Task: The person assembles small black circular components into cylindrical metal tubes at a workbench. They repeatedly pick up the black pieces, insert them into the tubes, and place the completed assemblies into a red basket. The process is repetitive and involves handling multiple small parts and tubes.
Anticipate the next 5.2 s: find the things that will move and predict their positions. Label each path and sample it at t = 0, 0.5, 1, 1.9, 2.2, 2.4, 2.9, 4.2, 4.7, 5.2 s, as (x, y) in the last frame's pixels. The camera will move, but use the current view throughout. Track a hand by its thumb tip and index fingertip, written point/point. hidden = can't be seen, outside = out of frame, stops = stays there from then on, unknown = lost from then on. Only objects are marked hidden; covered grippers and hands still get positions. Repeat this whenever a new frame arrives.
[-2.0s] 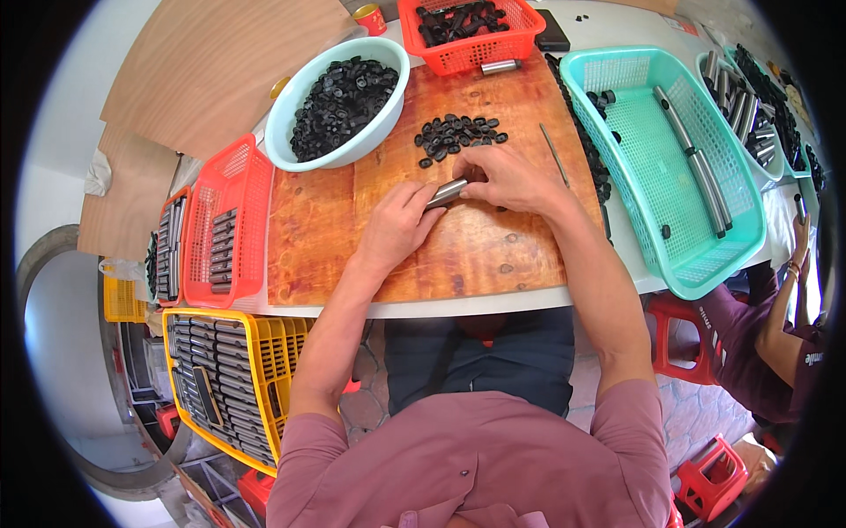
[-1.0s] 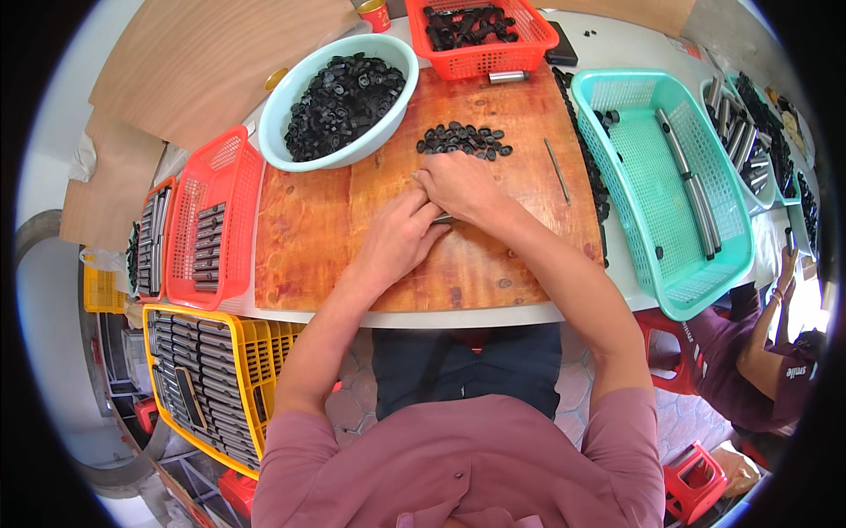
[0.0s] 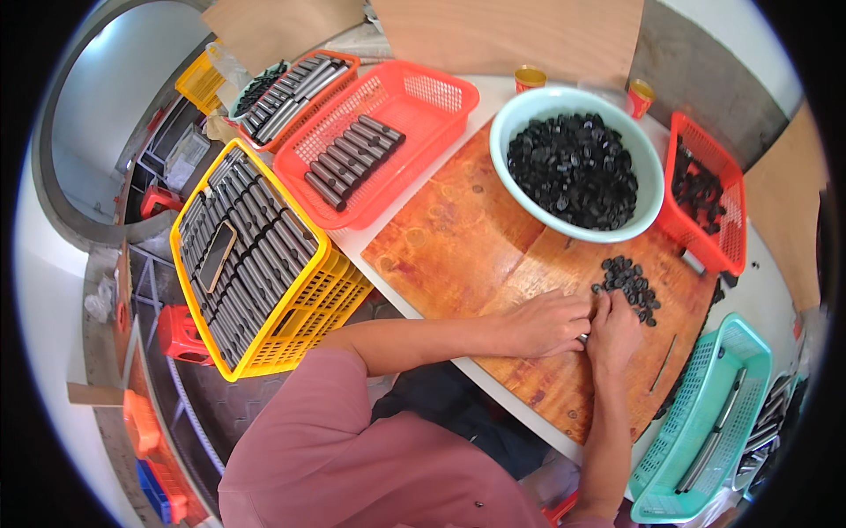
silver metal tube with black button: (579, 338) (527, 309) (384, 100) (393, 120) stops
silver metal tube with black button: (731, 399) (731, 399) (731, 399) (731, 399) (731, 399) (731, 399) (731, 399) (731, 399) (734, 389) (744, 379)
left hand: (578, 350)/(576, 334) (543, 314)/(549, 283) (391, 105)/(405, 91) (386, 118)/(410, 115) (380, 118)/(404, 111) (377, 118)/(401, 109) (376, 112)/(399, 99) (506, 281)/(508, 277) (510, 288)/(514, 286) (515, 295)/(521, 284)
right hand: (605, 292)/(607, 306) (636, 285)/(618, 301) (627, 284)/(616, 303) (629, 290)/(619, 313) (627, 288)/(617, 310) (627, 288)/(617, 310) (623, 286)/(618, 309) (572, 333)/(586, 338) (736, 391)/(737, 388) (736, 383)/(738, 386)

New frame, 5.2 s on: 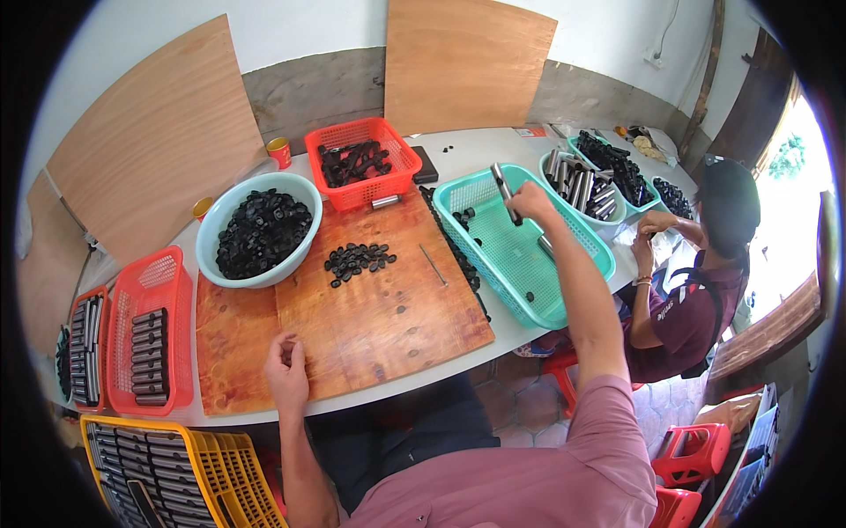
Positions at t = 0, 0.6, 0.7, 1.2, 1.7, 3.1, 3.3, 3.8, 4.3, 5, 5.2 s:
silver metal tube with black button: (506, 194) (351, 298) (339, 315) (335, 328) (337, 330) (346, 334) (345, 338) (339, 341) (348, 343) (354, 327) (348, 303)
left hand: (298, 345)/(295, 336) (343, 292)/(344, 274) (330, 305)/(336, 294) (334, 327)/(336, 310) (336, 330)/(336, 308) (340, 324)/(344, 306) (332, 319)/(344, 312) (324, 315)/(350, 316) (338, 315)/(357, 317) (358, 320)/(360, 310) (354, 312)/(350, 293)
right hand: (506, 203)/(513, 202) (357, 312)/(355, 310) (354, 324)/(354, 320) (377, 272)/(374, 264) (378, 288)/(382, 278) (350, 323)/(345, 309) (346, 328)/(339, 313) (369, 316)/(365, 304) (367, 317)/(366, 308) (373, 291)/(369, 290) (365, 280)/(366, 281)

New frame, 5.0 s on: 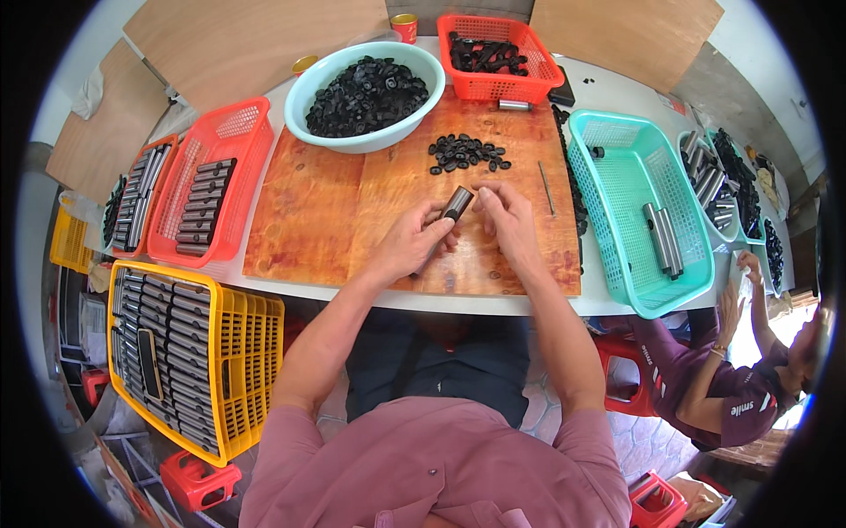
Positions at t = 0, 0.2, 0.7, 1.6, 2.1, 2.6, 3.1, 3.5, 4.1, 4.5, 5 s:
silver metal tube with black button: (444, 224) (446, 197) (450, 201) (453, 211) (440, 215) (440, 228) (406, 203) (402, 223) (425, 226) (308, 125) (225, 142)
left hand: (451, 219)/(456, 209) (450, 209)/(453, 187) (446, 215)/(455, 189) (448, 222)/(452, 205) (448, 222)/(446, 207) (448, 230)/(442, 217) (414, 182)/(420, 177) (396, 194)/(416, 195) (417, 196)/(437, 199) (319, 138)/(310, 100) (219, 146)/(232, 135)
right hand: (479, 194)/(475, 191) (475, 179)/(474, 181) (474, 201)/(473, 187) (470, 194)/(473, 190) (445, 169)/(454, 173) (442, 176)/(455, 180) (463, 142)/(461, 161) (453, 152)/(457, 170) (463, 160)/(466, 171) (464, 162)/(474, 177) (468, 165)/(479, 182)

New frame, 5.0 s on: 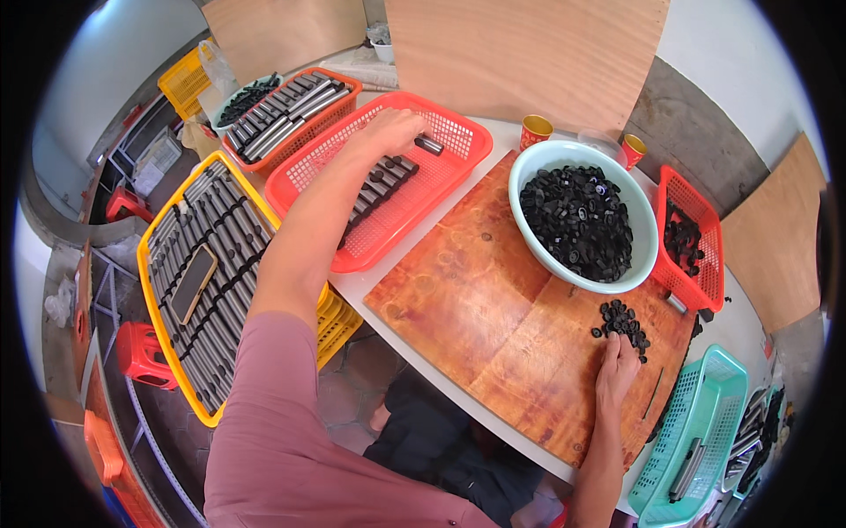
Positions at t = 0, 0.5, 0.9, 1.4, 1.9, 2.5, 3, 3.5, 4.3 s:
silver metal tube with black button: (691, 470) (691, 470) (691, 470) (691, 470) (691, 470) (691, 470) (691, 470) (688, 471) (724, 416)
left hand: (407, 137)/(426, 136) (404, 146)/(421, 147) (394, 146)/(414, 143) (408, 120)/(427, 109) (593, 338)/(585, 332) (569, 288)/(562, 288) (562, 282)/(559, 287) (566, 289)/(560, 287) (579, 312)/(577, 306)
right hand: (615, 334)/(611, 352) (617, 337)/(612, 356) (616, 336)/(613, 356) (612, 329)/(611, 344) (594, 331)/(600, 340) (582, 342)/(590, 347) (652, 433)/(661, 429) (690, 460)/(692, 455) (717, 425)/(723, 408)

